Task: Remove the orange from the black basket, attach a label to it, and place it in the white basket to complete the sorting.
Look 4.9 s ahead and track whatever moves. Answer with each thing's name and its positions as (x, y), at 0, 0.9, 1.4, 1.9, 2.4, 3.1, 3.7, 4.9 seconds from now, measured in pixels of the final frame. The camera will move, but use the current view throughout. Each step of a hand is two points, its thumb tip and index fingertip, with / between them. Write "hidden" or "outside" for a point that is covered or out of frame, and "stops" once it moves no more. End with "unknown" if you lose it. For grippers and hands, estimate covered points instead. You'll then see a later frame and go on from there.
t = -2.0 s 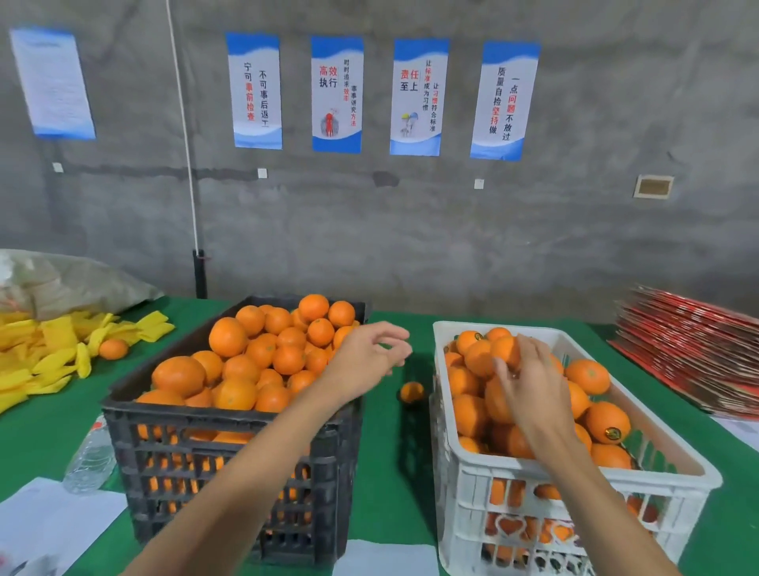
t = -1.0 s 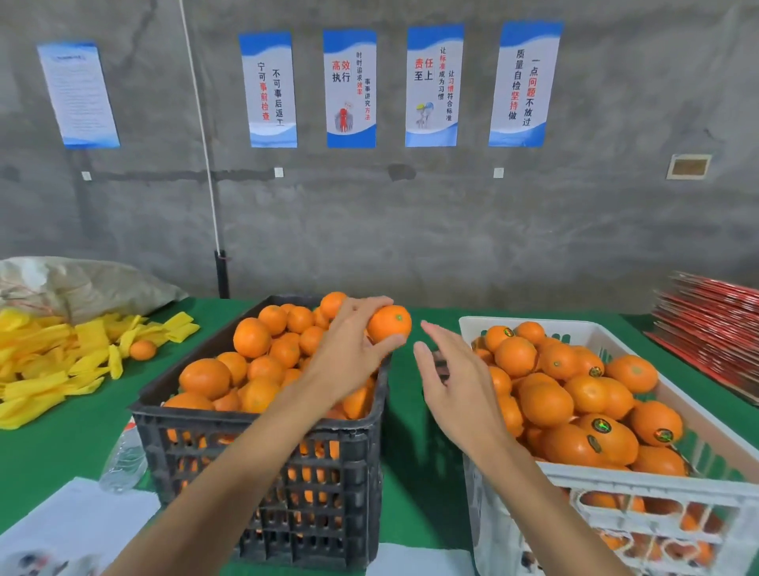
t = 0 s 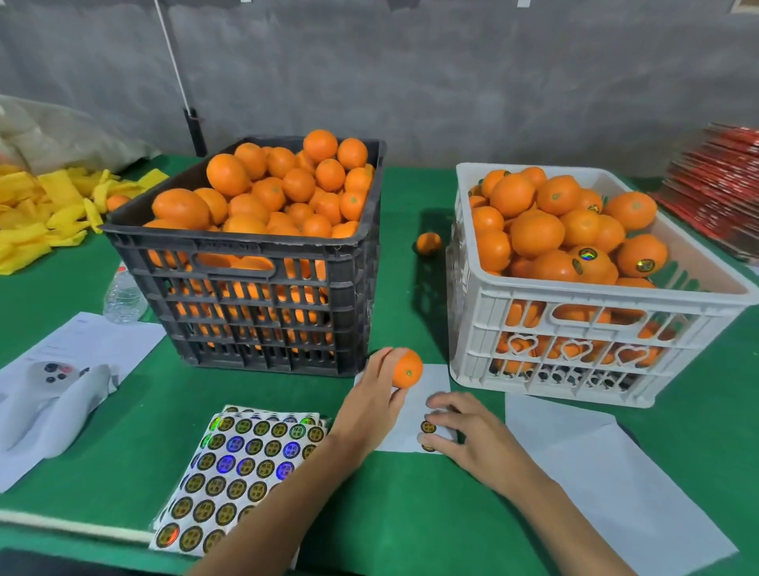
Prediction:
orange: (404, 368) (400, 372) (401, 372) (401, 372) (398, 371) (501, 178) (515, 186) (502, 210)
orange: (180, 209) (180, 209) (180, 209) (180, 209) (180, 209) (180, 209) (169, 205) (404, 359)
left hand: (402, 387)/(404, 352) (412, 391)/(406, 361) (413, 392)/(407, 360) (411, 392)/(406, 359) (401, 387)/(397, 342) (338, 181)/(325, 163) (205, 194)/(205, 187) (415, 375)/(417, 343)
right hand: (421, 437)/(424, 418) (418, 430)/(433, 420) (415, 433)/(428, 430) (445, 387)/(437, 389) (401, 391)/(401, 367) (501, 184)/(520, 156) (482, 201)/(482, 202) (424, 448)/(422, 417)

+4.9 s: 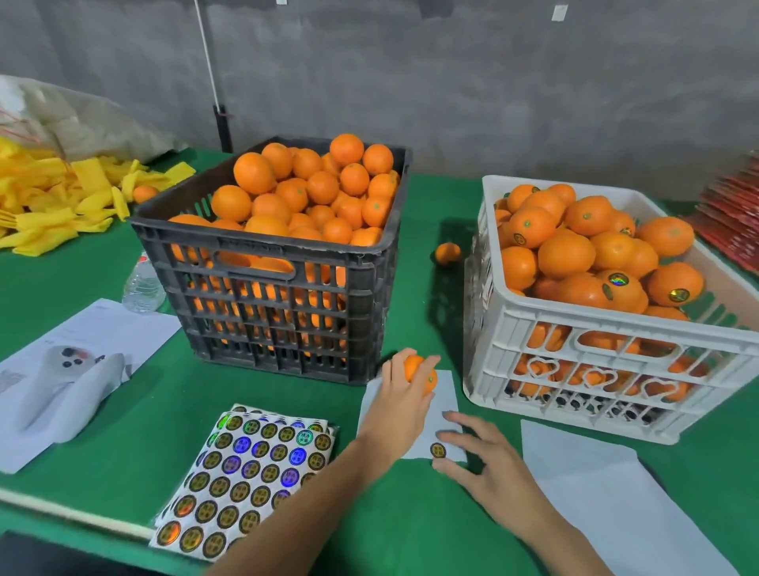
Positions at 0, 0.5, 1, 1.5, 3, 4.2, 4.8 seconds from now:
orange: (419, 372) (413, 373) (422, 314) (486, 197) hidden hidden hidden
orange: hidden hidden hidden hidden (392, 145) (371, 425) (329, 413)
nearly empty sticker backing sheet: (421, 417) (421, 417) (421, 417) (421, 417) hidden (526, 478) (550, 466)
round holographic sticker: (438, 450) (435, 451) (435, 305) (501, 192) hidden hidden hidden
left hand: (429, 389)/(433, 356) (426, 388)/(426, 354) (438, 331)/(414, 284) (488, 231)/(474, 163) (410, 166)/(392, 120) (387, 454)/(372, 397) (344, 442)/(329, 385)
right hand: (435, 468)/(434, 434) (431, 457)/(434, 453) (437, 312)/(435, 307) (499, 198)/(500, 178) (459, 187)/(458, 159) (497, 494)/(504, 496) (349, 472)/(353, 447)

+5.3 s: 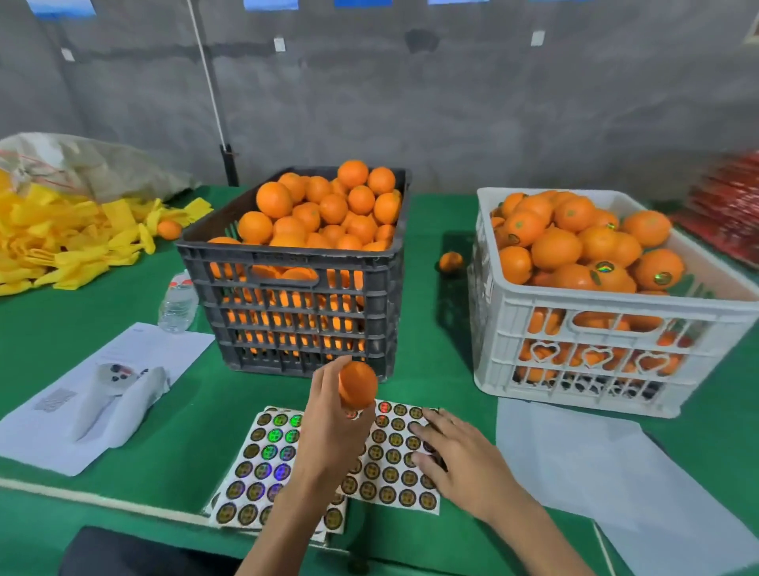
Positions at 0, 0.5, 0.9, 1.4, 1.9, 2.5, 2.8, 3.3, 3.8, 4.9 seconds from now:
orange: (357, 384) (422, 372) (424, 376) (422, 377) (418, 375) (452, 250) (540, 171) (727, 190) (717, 267) hidden
orange: hidden hidden hidden hidden hidden hidden hidden hidden (408, 177) (420, 371)
sheet of holographic stickers: (389, 456) (426, 428) (427, 418) stops
left hand: (376, 405)/(354, 359) (434, 393)/(411, 353) (435, 397)/(415, 357) (434, 398)/(415, 357) (430, 396)/(408, 356) (457, 288)/(435, 237) (489, 224)/(487, 172) (322, 243)/(314, 227) (427, 198)/(412, 152) (436, 385)/(419, 349)
right hand: (412, 450)/(412, 413) (449, 430)/(457, 395) (456, 420)/(453, 410) (452, 426)/(451, 411) (445, 419)/(448, 421) (447, 280)/(465, 252) (526, 203)/(551, 177) (537, 211)/(533, 200) (451, 199)/(443, 177) (442, 412)/(447, 404)

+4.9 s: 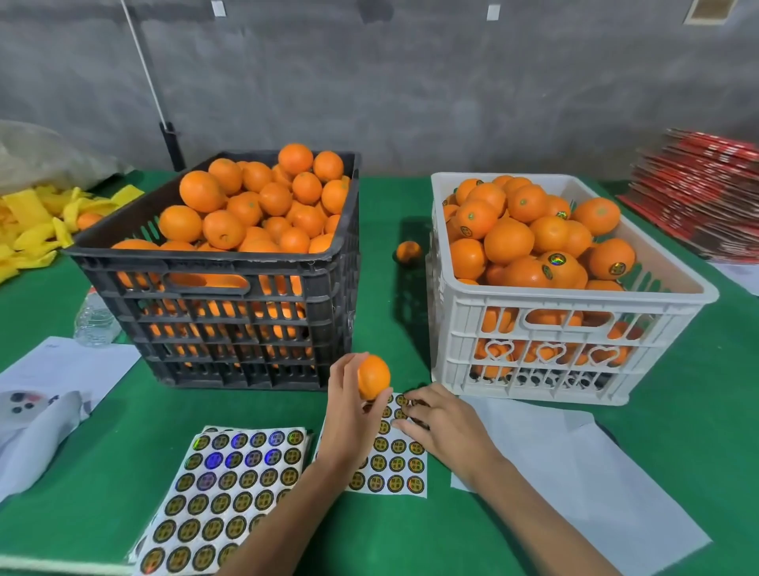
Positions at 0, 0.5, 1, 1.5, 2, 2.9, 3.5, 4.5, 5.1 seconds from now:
orange: (372, 376) (369, 377) (369, 378) (396, 257) (572, 230) hidden hidden hidden hidden
orange: (200, 191) (200, 191) (200, 191) (200, 191) (200, 191) (200, 186) (370, 217) (365, 388) (364, 390)
left hand: (390, 390)/(370, 354) (387, 391)/(368, 355) (388, 392)/(369, 355) (397, 281)/(391, 230) (481, 235)/(474, 183) (225, 210)/(211, 164) (382, 246)/(374, 189) (384, 402)/(359, 367) (381, 404)/(357, 370)
right hand: (396, 419)/(403, 409) (396, 412)/(397, 408) (406, 386)/(408, 396) (407, 268)/(417, 246) (555, 244)/(578, 216) (356, 278)/(362, 252) (373, 259)/(400, 207) (396, 409)/(404, 408) (396, 408)/(397, 409)

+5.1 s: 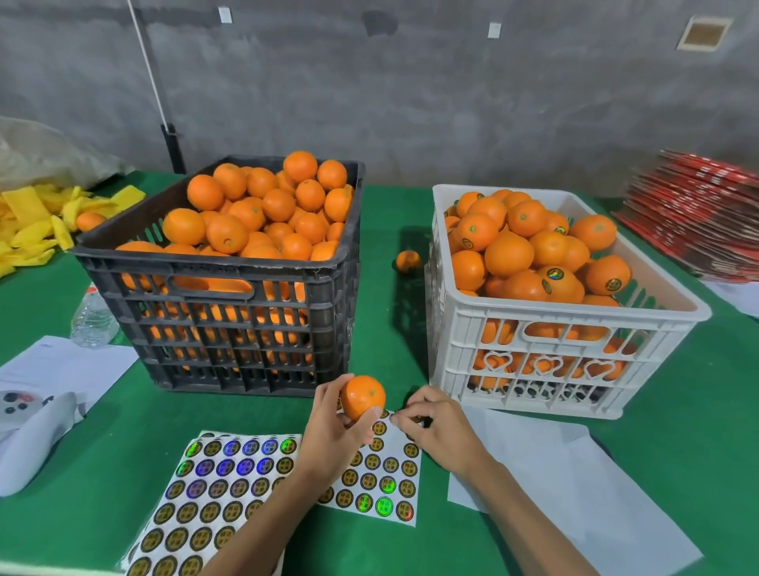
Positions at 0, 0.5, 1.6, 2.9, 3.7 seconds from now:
orange: (363, 398) (383, 358) (507, 225) hidden hidden
orange: (226, 234) (226, 234) (236, 233) (378, 395) (375, 393)
left hand: (379, 412)/(356, 377) (399, 368)/(371, 331) (232, 251)/(240, 224) (391, 409)/(370, 367) (390, 407)/(366, 365)
right hand: (394, 417)/(395, 418) (406, 344)/(401, 350) (494, 236)/(497, 231) (400, 432)/(414, 404) (407, 438)/(406, 427)

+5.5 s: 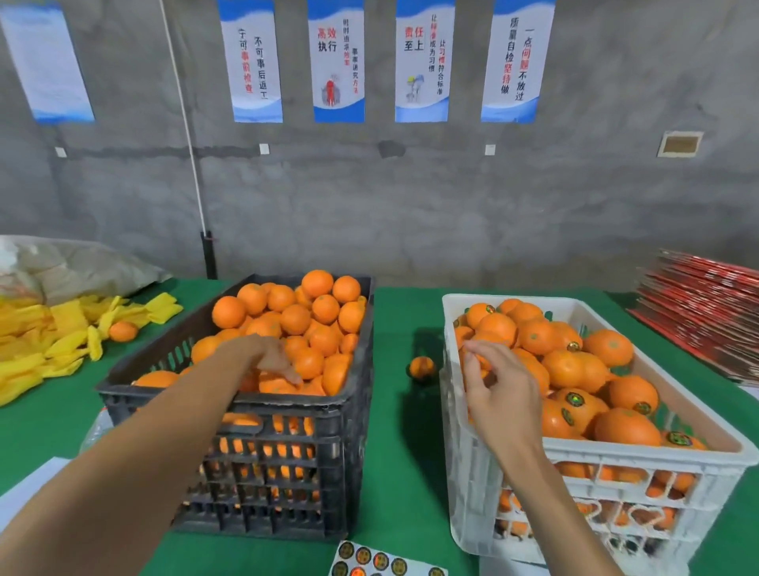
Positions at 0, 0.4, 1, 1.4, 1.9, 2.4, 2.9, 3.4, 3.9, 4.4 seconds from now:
orange: hidden (303, 336) (401, 490) (390, 540) (390, 542) (391, 540) (390, 539) (390, 541) (392, 499) (482, 313)
round holographic sticker: hidden outside outside outside outside outside outside (424, 534) (413, 483) hidden
right hand: (475, 357)/(464, 344) (458, 358)/(450, 343) (423, 511)/(419, 483) outside/(432, 559) outside outside/(430, 573) outside/(431, 562) outside (422, 484)/(422, 479) (467, 325)/(495, 298)

